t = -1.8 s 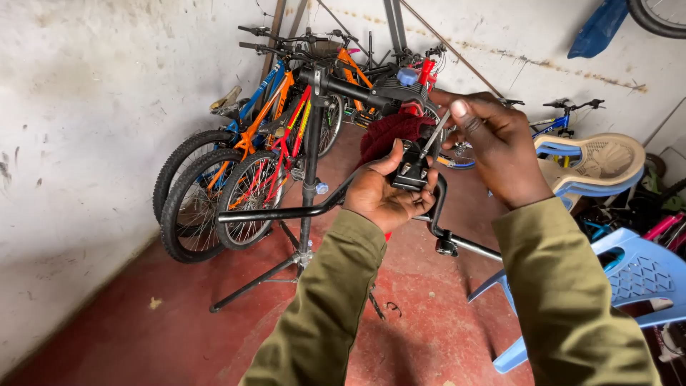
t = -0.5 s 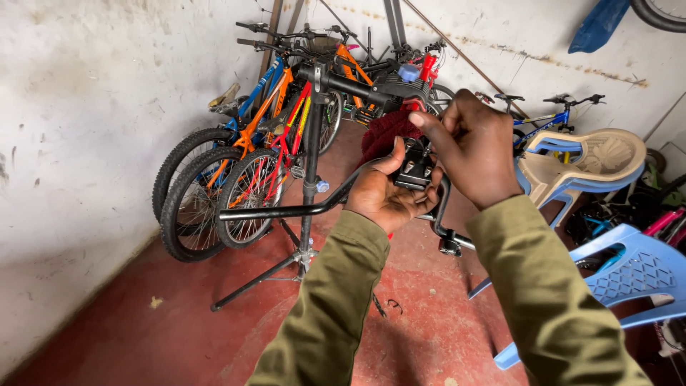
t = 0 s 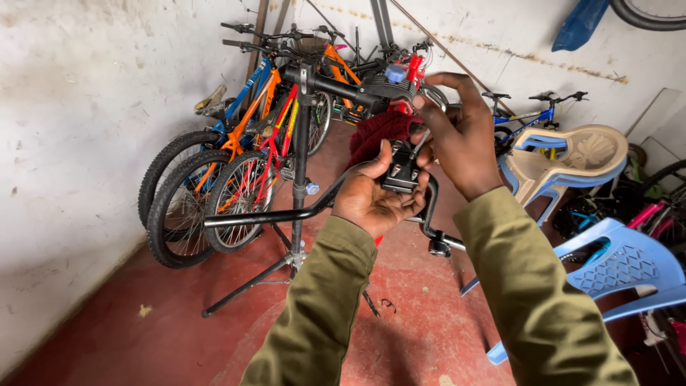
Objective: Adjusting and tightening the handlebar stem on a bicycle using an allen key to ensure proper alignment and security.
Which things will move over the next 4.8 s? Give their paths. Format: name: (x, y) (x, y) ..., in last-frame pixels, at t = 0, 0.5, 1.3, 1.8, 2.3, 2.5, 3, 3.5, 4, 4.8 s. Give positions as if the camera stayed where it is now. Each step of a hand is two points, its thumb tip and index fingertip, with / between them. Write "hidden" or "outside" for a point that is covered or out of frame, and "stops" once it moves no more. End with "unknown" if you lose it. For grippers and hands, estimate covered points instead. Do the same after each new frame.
silver allen key: (422, 142) (426, 129) (425, 133) (424, 129) (424, 131) (428, 124) (420, 137) (424, 134) (426, 130) (418, 135)
right hand: (417, 100)/(424, 85) (444, 93)/(431, 93) (432, 103)/(458, 113) (442, 107)/(437, 108) (432, 82)/(423, 95) (444, 96)/(441, 99) (435, 104)/(450, 114) (432, 106)/(432, 112) (439, 89)/(419, 111) (433, 115)/(423, 93)

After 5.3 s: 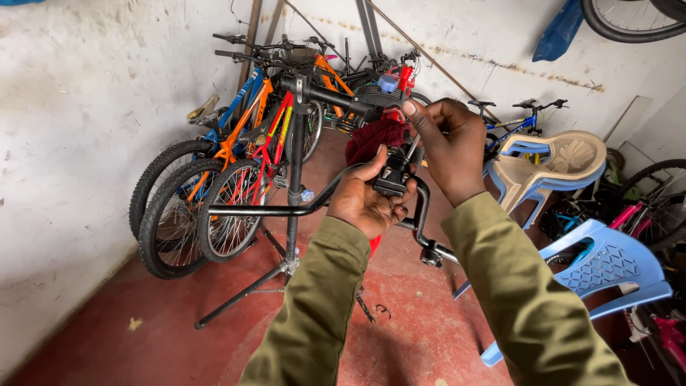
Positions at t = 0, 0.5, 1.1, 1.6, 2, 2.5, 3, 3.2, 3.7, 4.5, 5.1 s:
silver allen key: (414, 145) (420, 132) (399, 151) (401, 149) (401, 147) (400, 148) (399, 151) (395, 152) (397, 147) (399, 127) (409, 137)
left hand: (383, 145)/(401, 168) (379, 142)/(401, 169) (381, 142)/(399, 166) (382, 143)/(400, 168) (381, 144)/(399, 167) (383, 140)/(401, 164) (382, 144)/(399, 169) (381, 143)/(398, 170) (382, 166)/(373, 173) (403, 143)/(411, 127) (419, 135)/(423, 117)
right hand: (412, 105)/(415, 122) (435, 101)/(415, 97) (403, 128)/(385, 112) (411, 123)/(394, 117) (409, 123)/(391, 118) (412, 123)/(394, 115) (407, 130)/(390, 117) (399, 130)/(390, 104) (407, 119)/(394, 117) (378, 188)/(401, 145) (382, 186)/(402, 151)

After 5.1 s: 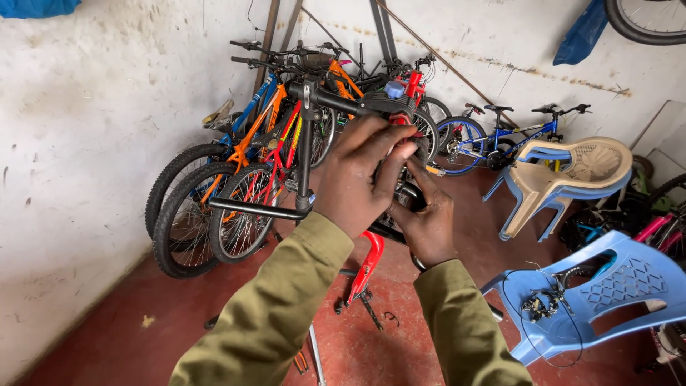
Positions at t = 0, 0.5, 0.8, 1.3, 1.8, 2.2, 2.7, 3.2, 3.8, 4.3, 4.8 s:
silver allen key: (403, 148) (404, 138) (418, 144) (411, 148) (414, 145) (421, 144) (413, 151) (407, 138) (422, 147) (396, 152) (404, 130)
left hand: (413, 146)/(418, 128) (408, 118)/(410, 120) (413, 130)/(426, 136) (411, 136)/(421, 128) (420, 120)/(428, 130) (418, 132)/(431, 140) (408, 131)/(424, 117) (406, 119)/(416, 127) (418, 133)/(435, 139) (390, 126)/(400, 119) (426, 136)/(408, 117)

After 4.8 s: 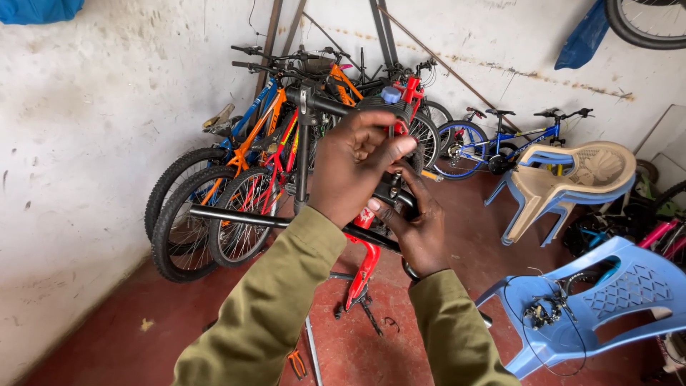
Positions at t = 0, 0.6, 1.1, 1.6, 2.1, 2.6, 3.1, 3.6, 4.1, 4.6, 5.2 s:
silver allen key: (390, 137) (384, 155) (381, 161) (394, 161) (382, 161) (402, 156) (379, 163) (391, 155) (384, 157) (382, 162) (387, 163)
left hand: (412, 143)/(395, 124) (415, 158)/(410, 148) (386, 125)/(381, 123) (403, 142)/(414, 145) (380, 131)/(388, 137) (402, 142)/(411, 142) (380, 140)/(398, 137) (394, 131)/(402, 136) (425, 164)/(404, 151) (381, 127)/(378, 123) (394, 134)/(408, 153)

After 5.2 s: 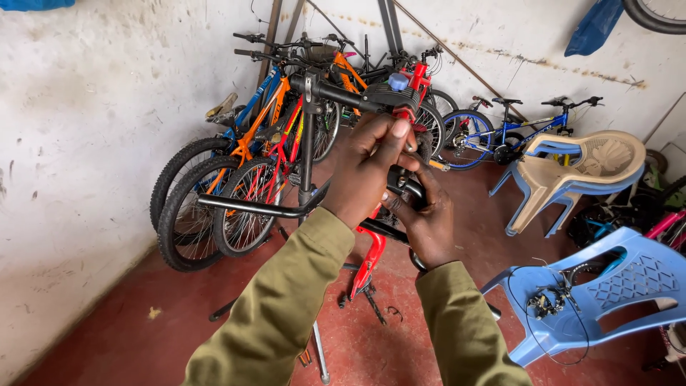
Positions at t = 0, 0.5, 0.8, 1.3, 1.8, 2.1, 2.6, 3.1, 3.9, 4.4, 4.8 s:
silver allen key: (394, 152) (388, 153) (398, 144) (393, 158) (408, 156) (400, 134) (395, 135) (394, 139) (414, 112) (426, 120) (421, 113)
left hand: (402, 122)/(417, 142) (390, 114)/(400, 123) (402, 121)/(408, 124) (415, 136)/(417, 139) (422, 145)/(424, 127) (416, 122)/(426, 118) (421, 105)/(428, 97) (423, 111)/(431, 104) (424, 114)/(434, 99) (426, 119)/(436, 111) (419, 113)/(430, 101)

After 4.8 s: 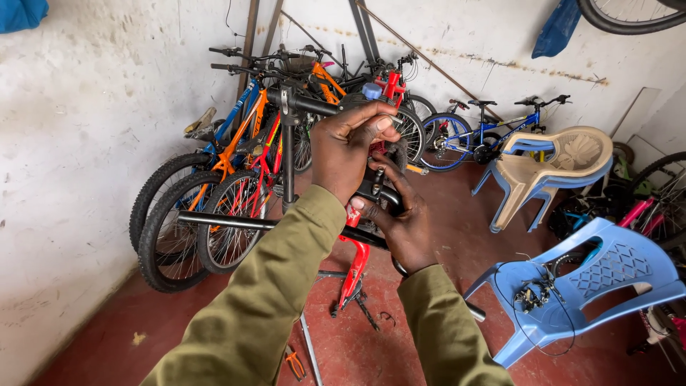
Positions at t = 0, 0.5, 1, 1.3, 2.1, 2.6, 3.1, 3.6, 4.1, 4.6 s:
silver allen key: (388, 120) (383, 127) (369, 142) (375, 141) (367, 143) (371, 134) (369, 140) (374, 127) (369, 140) (371, 141)
left hand: (386, 121)/(395, 109) (381, 123)/(397, 115) (406, 134)/(392, 119) (381, 125)/(392, 115) (382, 125)/(395, 116) (397, 142)/(389, 115) (365, 113)/(363, 94) (381, 124)/(394, 111) (404, 140)/(396, 123) (367, 120)/(380, 112)

